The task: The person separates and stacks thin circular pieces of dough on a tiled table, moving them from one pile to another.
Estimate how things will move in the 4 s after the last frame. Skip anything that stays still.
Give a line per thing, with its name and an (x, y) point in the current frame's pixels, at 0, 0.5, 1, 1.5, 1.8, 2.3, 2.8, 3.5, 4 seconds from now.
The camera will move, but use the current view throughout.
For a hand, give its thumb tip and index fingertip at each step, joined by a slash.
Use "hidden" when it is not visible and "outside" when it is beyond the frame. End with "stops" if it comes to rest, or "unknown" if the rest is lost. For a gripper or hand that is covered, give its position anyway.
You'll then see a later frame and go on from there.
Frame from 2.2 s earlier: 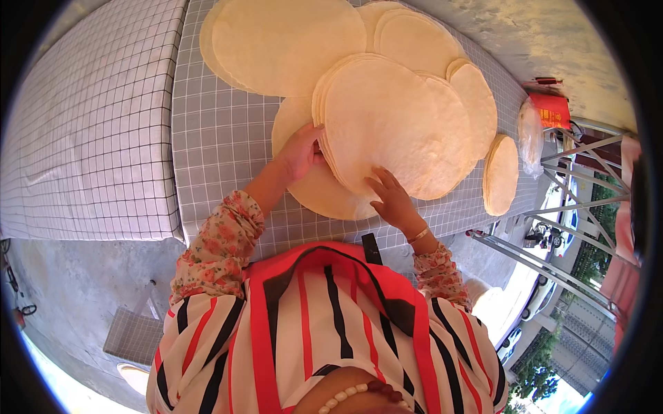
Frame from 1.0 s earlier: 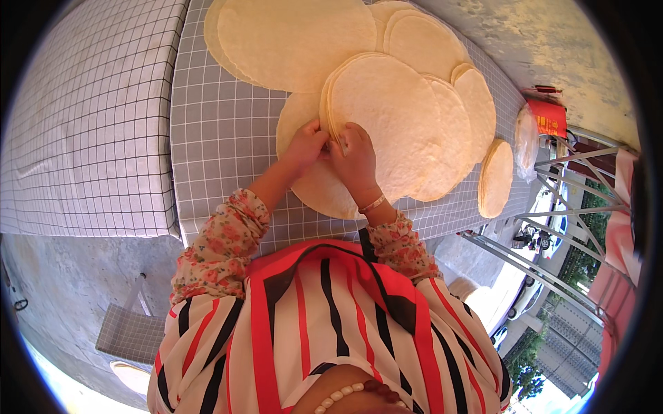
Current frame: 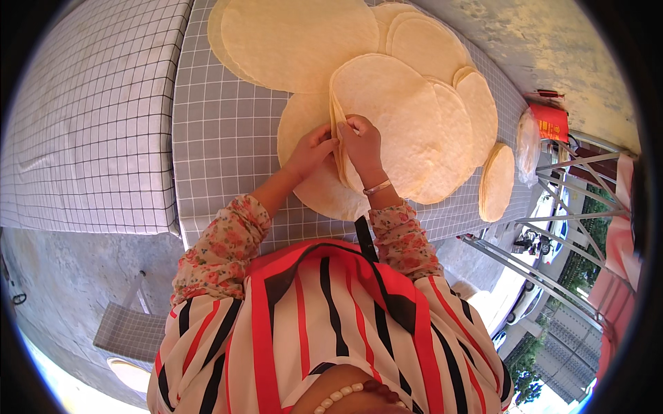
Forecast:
stack of thin round dough sheets: (390, 122) (486, 143) (399, 124) (394, 123) (393, 124) (490, 151) (391, 127) (452, 127) outside
few thin round dough sheets: (293, 39) (293, 39) (293, 39) (293, 39) (293, 39) (293, 39) (293, 39) (293, 39) (254, 30)
left hand: (336, 136)/(342, 133) (330, 126)/(337, 130) (333, 118)/(339, 119) (341, 126)/(344, 127) (338, 125)/(342, 127) (328, 124)/(331, 132) (339, 131)/(335, 134) (252, 78)/(243, 74) (246, 60)/(240, 63)
right hand: (340, 124)/(342, 124) (541, 156)/(537, 156) (356, 116)/(357, 114) (343, 114)/(348, 113) (345, 115)/(348, 114) (543, 157)/(539, 155) (349, 119)/(351, 117) (493, 111)/(474, 99) (310, 30)/(306, 23)

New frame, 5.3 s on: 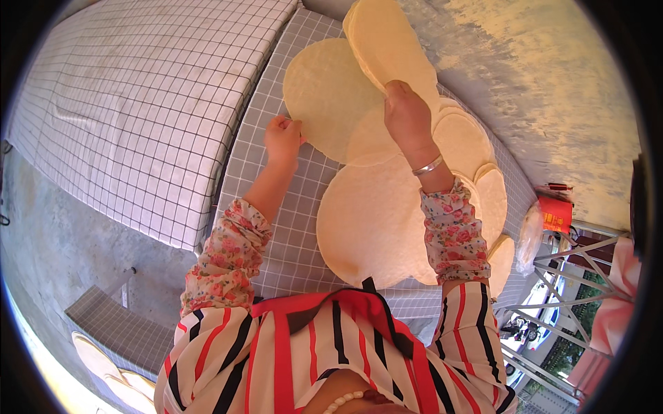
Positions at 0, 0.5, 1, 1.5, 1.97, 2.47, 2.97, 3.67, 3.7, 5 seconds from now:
stack of thin round dough sheets: (392, 54) (356, 101) (458, 117) (383, 214) (403, 219) (397, 225) (404, 221) (459, 228) (454, 225) (464, 223)
few thin round dough sheets: (373, 220) (373, 220) (373, 220) (358, 280) (378, 266) (363, 282) hidden hidden hidden hidden
few thin round dough sheets: (456, 219) (456, 219) (456, 219) (456, 219) (456, 219) (456, 219) (456, 219) (409, 252) (404, 253) (407, 233)
left hand: (298, 120)/(298, 118) (320, 122)/(325, 126) (318, 221)/(309, 208) (333, 255)/(333, 253) (336, 258)/(332, 249) (340, 259)/(340, 256) (375, 261)/(376, 259) (407, 255)/(400, 247) (407, 254)/(401, 247) (405, 261)/(398, 254)
right hand: (390, 96)/(390, 92) (327, 142)/(332, 139) (491, 148)/(490, 133) (378, 272)/(378, 265) (421, 249)/(425, 245) (386, 272)/(386, 268) (403, 263)/(409, 263) (454, 266)/(454, 264) (445, 267)/(445, 266) (473, 246)/(473, 238)

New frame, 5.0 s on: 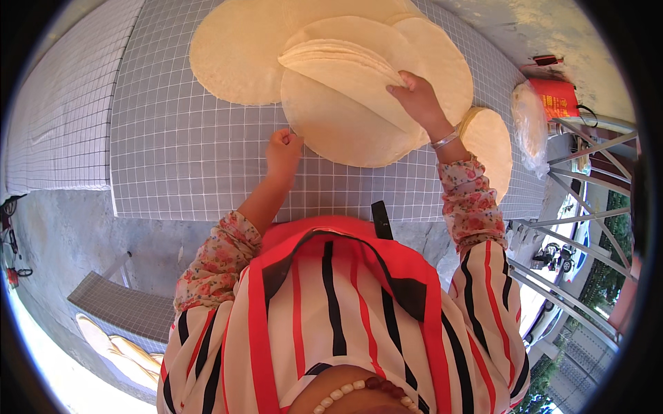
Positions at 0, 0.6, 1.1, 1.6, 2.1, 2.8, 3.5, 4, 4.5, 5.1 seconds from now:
stack of thin round dough sheets: (357, 62) (363, 80) (358, 86) (359, 87) (367, 76) (351, 102) (344, 105) stops
few thin round dough sheets: (340, 124) (332, 145) (330, 139) (329, 134) (327, 129) (315, 165) hidden hidden hidden hidden
left hand: (301, 138)/(295, 134) (298, 119)/(288, 117) (317, 114)/(322, 119) (305, 118)/(307, 123) (290, 131)/(291, 129) (289, 132)/(290, 137) (288, 132)/(284, 125) (287, 137)/(284, 131) (294, 135)/(290, 138) (289, 138)/(288, 141)
right hand: (388, 88)/(390, 82) (365, 136)/(366, 134) (345, 149)/(352, 145) (347, 138)/(356, 138) (399, 85)/(396, 87) (327, 155)/(328, 150) (308, 153)/(319, 139) (313, 148)/(317, 148) (316, 152)/(318, 150) (308, 156)/(311, 155)

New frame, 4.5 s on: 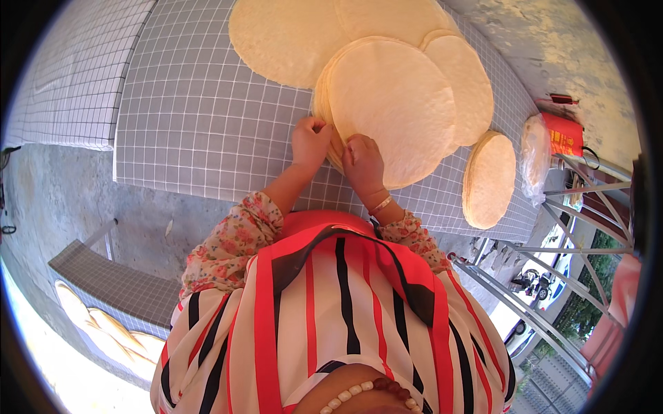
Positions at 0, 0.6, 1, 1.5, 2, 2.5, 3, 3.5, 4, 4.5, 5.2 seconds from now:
stack of thin round dough sheets: (387, 108) (386, 109) (387, 111) (387, 109) (399, 100) (454, 89) (372, 113) (394, 122) (399, 121) stops
left hand: (327, 126)/(322, 127) (320, 127)/(318, 130) (319, 127)/(318, 130) (324, 122)/(316, 117) (365, 133)/(369, 120) (348, 85)/(368, 82) (318, 121)/(311, 118) (335, 142)/(336, 137) (340, 138)/(345, 133) (343, 134)/(346, 125) (347, 132)/(346, 125)
right hand: (347, 147)/(351, 145) (339, 150)/(343, 149) (342, 153)/(344, 154) (340, 137)/(350, 128) (348, 107)/(360, 93) (555, 102)/(548, 77) (424, 157)/(422, 149) (466, 141)/(466, 132) (380, 147)/(393, 133) (364, 143)/(370, 137) (396, 148)/(397, 144)

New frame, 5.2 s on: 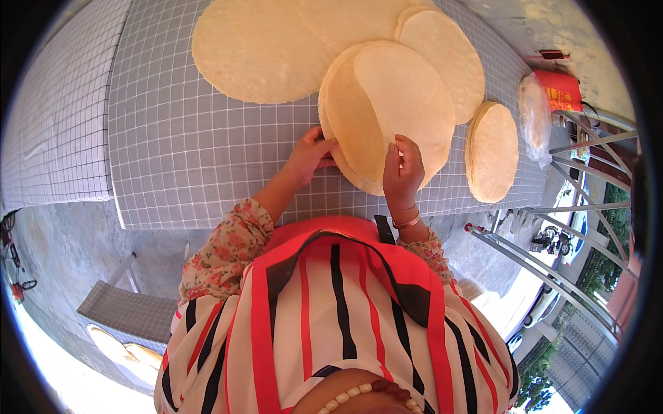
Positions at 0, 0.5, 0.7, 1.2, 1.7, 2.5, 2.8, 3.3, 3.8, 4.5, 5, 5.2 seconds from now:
right hand: (389, 147)/(389, 142) (340, 149)/(352, 132) (346, 147)/(353, 136) (343, 159)/(348, 154) (346, 157)/(347, 146) (345, 146)/(346, 136) (339, 157)/(343, 140) (353, 149)/(354, 138) (344, 155)/(347, 142) (356, 151)/(353, 136) (346, 156)/(353, 135) (345, 159)/(355, 132)

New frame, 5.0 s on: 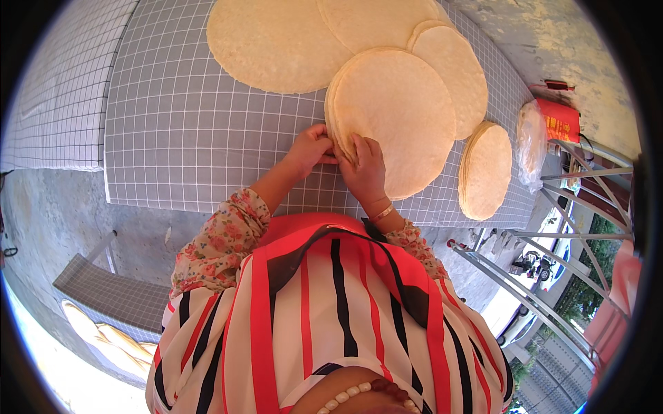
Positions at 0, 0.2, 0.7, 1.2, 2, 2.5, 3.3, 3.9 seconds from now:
left hand: (335, 139)/(339, 133) (339, 140)/(340, 133) (340, 137)/(340, 134) (338, 141)/(340, 134) (335, 129)/(339, 134) (333, 133)/(336, 137) (316, 99)/(323, 102) (341, 94)/(322, 75)
right hand: (345, 156)/(355, 136) (343, 158)/(358, 133) (347, 151)/(359, 131) (350, 150)/(359, 131) (349, 165)/(357, 144) (336, 149)/(345, 126) (407, 196)/(397, 187) (409, 180)/(400, 182)

